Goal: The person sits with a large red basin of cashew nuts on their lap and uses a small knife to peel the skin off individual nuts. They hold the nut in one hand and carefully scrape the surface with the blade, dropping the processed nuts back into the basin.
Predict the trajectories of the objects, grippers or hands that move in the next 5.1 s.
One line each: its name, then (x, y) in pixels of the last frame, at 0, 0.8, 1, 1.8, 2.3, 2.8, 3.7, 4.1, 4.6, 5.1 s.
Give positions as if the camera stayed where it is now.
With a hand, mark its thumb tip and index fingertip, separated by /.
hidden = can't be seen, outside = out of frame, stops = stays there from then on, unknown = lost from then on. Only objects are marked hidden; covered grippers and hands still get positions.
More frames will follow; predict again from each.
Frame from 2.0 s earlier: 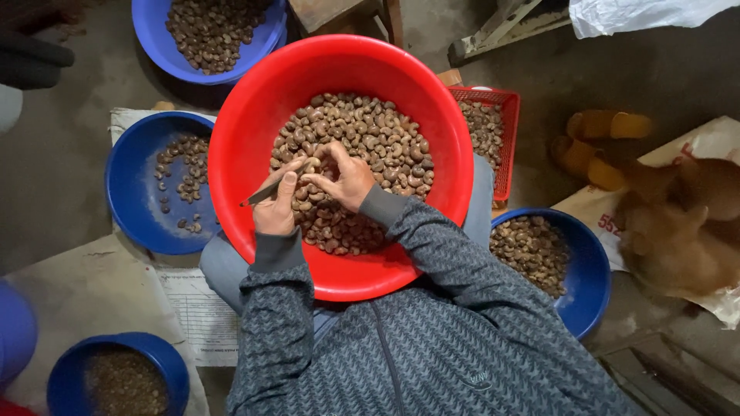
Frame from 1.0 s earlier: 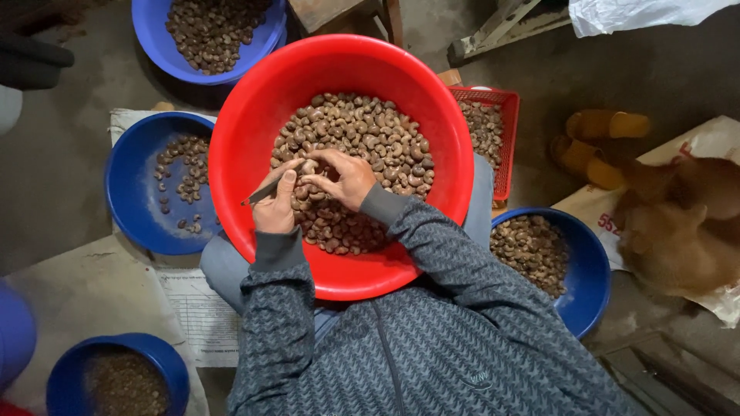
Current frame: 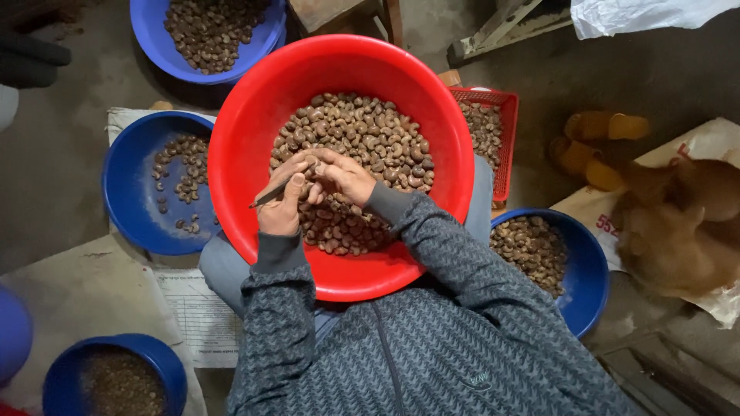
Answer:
small knife: (274, 192) (272, 191) (272, 191) (279, 191) (284, 184) (288, 179) (279, 181) (279, 184) stops
left hand: (301, 175)/(305, 163) (297, 173)/(301, 162) (296, 173)/(298, 162) (287, 180)/(287, 172) (292, 173)/(288, 165) (294, 171)/(288, 160) (299, 170)/(303, 160) stops
right hand: (320, 169)/(303, 154) (316, 170)/(305, 148) (316, 170)/(305, 151) (518, 177)/(515, 173) (531, 195)/(540, 193) (340, 147)/(327, 135) (313, 173)/(312, 157) stops

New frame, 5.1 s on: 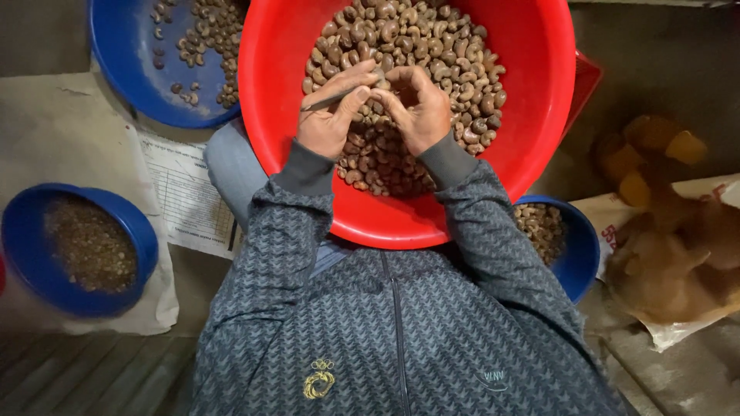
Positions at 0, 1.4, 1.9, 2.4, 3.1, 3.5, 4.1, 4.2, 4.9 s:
small knife: (331, 101) (333, 99) (328, 98) (328, 98) (327, 101) (327, 100) (322, 88) (321, 87) (304, 85)
cashew nut: (382, 83) (378, 86) (376, 88) (378, 85) (382, 83) (385, 80) (600, 140) hidden hidden
left hand: (369, 95)/(374, 81) (370, 88)/(379, 76) (366, 90)/(374, 80) (373, 90)/(379, 80) (368, 90)/(377, 77) (371, 90)/(379, 76) (354, 74)/(359, 66) (351, 77)/(355, 66) (331, 76)/(337, 65)
right hand: (375, 93)/(389, 77) (389, 85)/(382, 83) (381, 94)/(380, 70) (384, 91)/(388, 63) (385, 92)/(391, 65) (390, 88)/(392, 63) (594, 142)/(618, 128) (589, 163)/(610, 150) (614, 161)/(634, 147)

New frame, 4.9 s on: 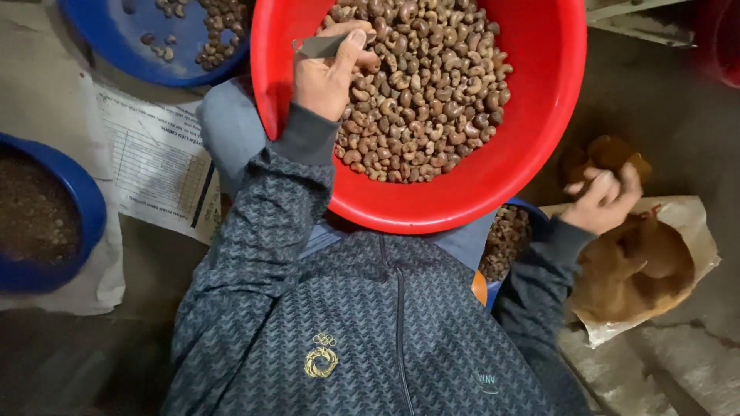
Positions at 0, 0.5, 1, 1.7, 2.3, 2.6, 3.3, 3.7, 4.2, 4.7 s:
small knife: (326, 45) (334, 48) (325, 43) (352, 59) (355, 61) (354, 57) (348, 54) stops
cashew nut: hidden hidden (376, 45) (395, 47) (392, 49) (392, 47) (392, 43) stops
left hand: (358, 40)/(365, 30) (358, 37)/(358, 20) (362, 32)/(369, 23) (393, 51)/(400, 41) (396, 52)/(403, 44) (396, 51)/(403, 43) (390, 51)/(399, 43) (392, 48)/(400, 40) (386, 47)/(394, 39) (386, 45)/(394, 35)
right hand: (609, 176)/(629, 165) (385, 76)/(372, 46) (379, 58)/(383, 41) (393, 60)/(396, 27) (395, 56)/(390, 27) (397, 56)/(394, 27) (401, 53)/(397, 24) stops

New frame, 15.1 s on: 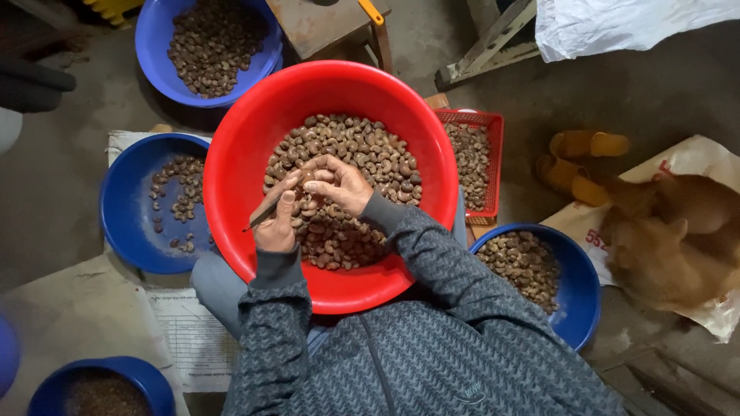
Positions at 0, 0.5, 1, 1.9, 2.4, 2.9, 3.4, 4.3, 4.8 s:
small knife: (266, 211) (267, 213) (266, 213) (268, 211) (270, 209) (256, 202) (248, 205) (276, 204) (275, 210)
left hand: (291, 193)/(296, 181) (292, 193)/(296, 180) (290, 193)/(294, 180) (291, 191)/(295, 181) (290, 190)/(295, 181) (276, 186)/(281, 176) (263, 188)/(266, 177) (302, 189)/(306, 183) (299, 193)/(302, 185)
right hand: (311, 185)/(306, 165) (315, 178)/(305, 165) (309, 187)/(302, 165) (348, 179)/(344, 156) (496, 233)/(506, 231) (521, 189)/(536, 174) (320, 176)/(307, 159) (317, 190)/(313, 171) (313, 193)/(309, 175)

